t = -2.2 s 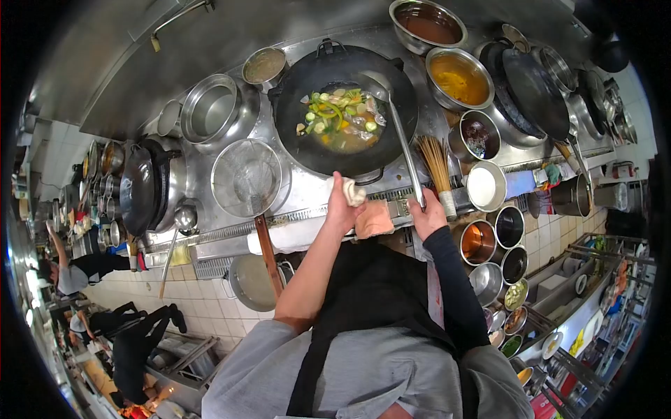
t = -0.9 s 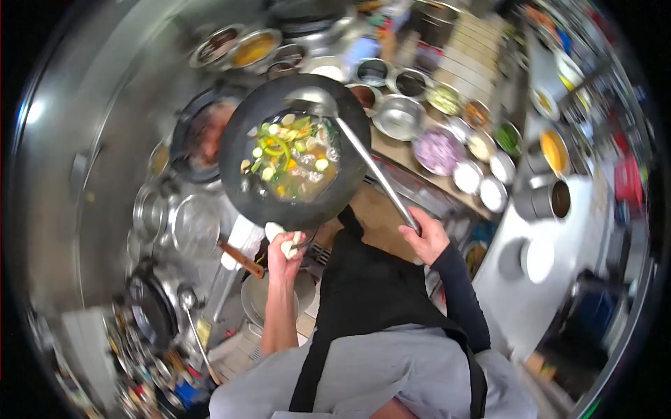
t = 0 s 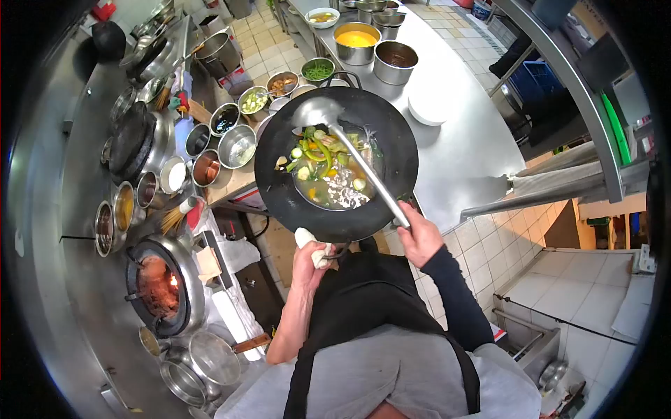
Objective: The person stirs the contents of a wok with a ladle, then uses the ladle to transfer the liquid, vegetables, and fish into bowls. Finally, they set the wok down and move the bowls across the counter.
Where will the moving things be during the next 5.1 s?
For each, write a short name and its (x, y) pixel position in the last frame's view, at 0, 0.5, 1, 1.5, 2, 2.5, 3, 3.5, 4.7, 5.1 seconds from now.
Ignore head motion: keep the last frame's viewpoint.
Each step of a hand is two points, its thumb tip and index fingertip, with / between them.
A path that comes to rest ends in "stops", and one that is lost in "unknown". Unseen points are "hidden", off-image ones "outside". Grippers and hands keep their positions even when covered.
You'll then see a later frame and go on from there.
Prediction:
black wok: (337, 163) (330, 158) (327, 157) (336, 165) (357, 175) (365, 174) (366, 175) stops
long metal ladle: (356, 157) (351, 192) (349, 187) (354, 192) (384, 187) (432, 194) (400, 188) (387, 200) (427, 182) (415, 183)
white cloth: (311, 247) (310, 248) (316, 245) (314, 248) (327, 247) (330, 241) (330, 241) (339, 245) stops
white bowl: (430, 102) (430, 102) (429, 103) (456, 140) stops
left hand: (320, 243)/(321, 240) (319, 244)/(321, 243) (323, 239)/(325, 239) (322, 245)/(322, 244) (336, 245)/(334, 240) (339, 239)/(337, 234) (341, 240)/(339, 236) (348, 243)/(345, 242) (353, 245)/(353, 246) (352, 246)/(352, 244)
right hand: (404, 228)/(403, 202) (447, 127)/(455, 134) (443, 119)/(445, 123) (461, 152)/(460, 160) (397, 258)/(405, 251) (450, 272)/(456, 256) (428, 252)/(434, 234) (421, 258)/(420, 242) (431, 249)/(437, 237) (413, 247)/(414, 242)

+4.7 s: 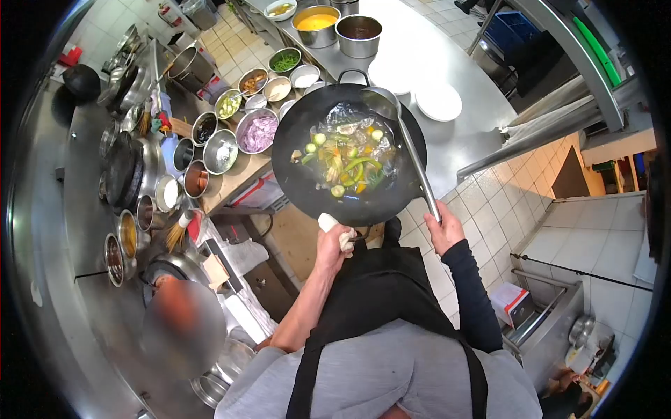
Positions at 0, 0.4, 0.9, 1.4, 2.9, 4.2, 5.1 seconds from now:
long metal ladle: (410, 147) (399, 150) (374, 156) (420, 125) (365, 135) (403, 136) (385, 144)
white cloth: (335, 230) (334, 229) (328, 224) (326, 224) (323, 222) (321, 222) (317, 217)
left hand: (346, 226)/(347, 226) (345, 226)/(344, 224) (340, 223)/(339, 220) (338, 223)/(337, 220) (334, 221)/(331, 218) (333, 221)/(333, 216) (328, 216)/(329, 214)
right hand: (428, 216)/(433, 202) (409, 217)/(409, 212) (407, 202)/(392, 204) (467, 176)/(442, 177) (440, 165)/(424, 143) (440, 195)/(437, 174) (435, 195)/(426, 179)

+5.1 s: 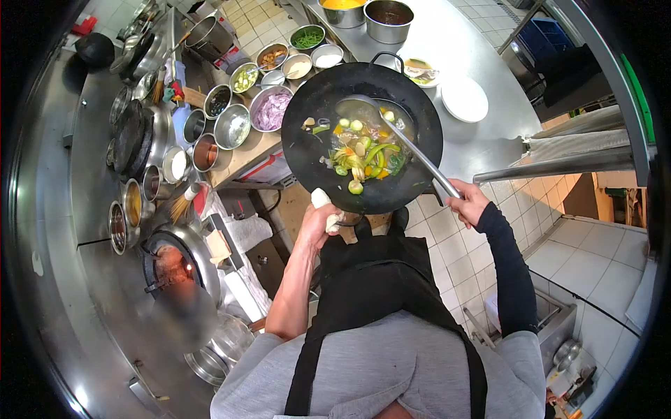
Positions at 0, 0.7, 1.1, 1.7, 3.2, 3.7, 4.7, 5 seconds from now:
long metal ladle: (405, 140) (405, 152) (375, 172) (423, 129) (429, 185) (414, 195) (417, 208) (409, 210)
right hand: (449, 202)/(443, 183) (451, 215)/(443, 198) (415, 237)/(403, 231) (464, 208)/(444, 199) (466, 259)/(467, 233) (444, 271)/(437, 254) (458, 283)/(448, 266) (455, 285)/(444, 271)

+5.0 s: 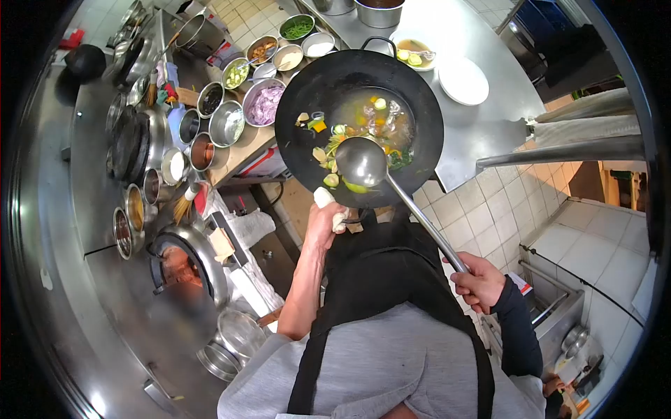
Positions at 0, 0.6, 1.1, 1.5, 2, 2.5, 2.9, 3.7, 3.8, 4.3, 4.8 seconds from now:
long metal ladle: (409, 202) (433, 171) (416, 170) (412, 191) (430, 171) (461, 82) (449, 75) (432, 140) (434, 134) (416, 191) (396, 194)
right hand: (458, 280)/(447, 264) (460, 260)/(459, 235) (443, 251)/(442, 228) (450, 262)/(436, 249) (471, 248)/(455, 235) (480, 146)/(469, 135) (459, 150)/(468, 129) (471, 209)/(469, 182) (463, 206)/(466, 180) (459, 261)/(446, 247) (445, 261)/(427, 250)

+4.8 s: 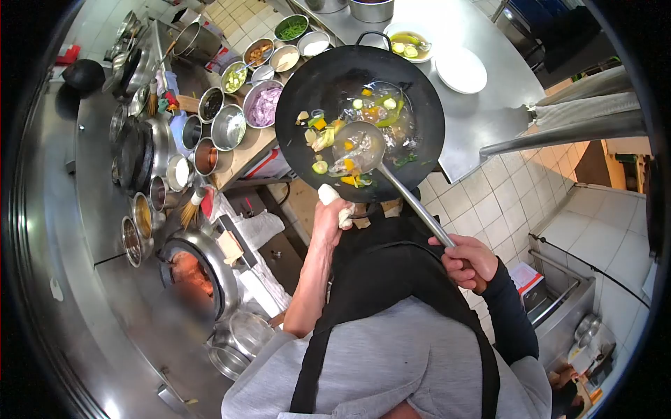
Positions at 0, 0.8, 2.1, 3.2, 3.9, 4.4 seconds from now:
long metal ladle: (398, 185) (488, 114) (453, 136) (451, 124) (427, 145) (413, 112)
right hand: (451, 251)/(433, 241) (513, 192)/(497, 175) (505, 209)/(502, 178) (489, 200)/(490, 177) (466, 210)/(458, 197) (448, 173)/(443, 155)

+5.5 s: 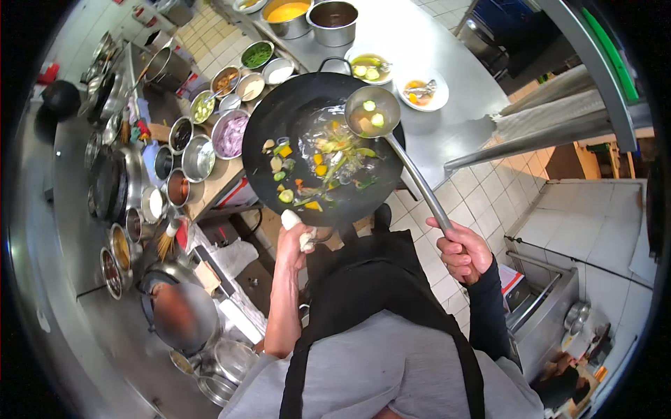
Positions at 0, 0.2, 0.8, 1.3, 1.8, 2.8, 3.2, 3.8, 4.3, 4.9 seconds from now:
long metal ladle: (405, 159) (428, 148) (447, 116) (326, 154) (359, 181) (346, 201) (418, 196) (374, 170) (401, 219) (399, 171)
right hand: (450, 228)/(432, 221) (465, 216)/(446, 206) (453, 189)/(460, 170) (382, 214)/(380, 192) (407, 249)/(407, 226) (412, 271)/(404, 241) (484, 252)/(472, 224) (431, 239)/(425, 209) (466, 273)/(458, 247) (424, 245)/(428, 224)

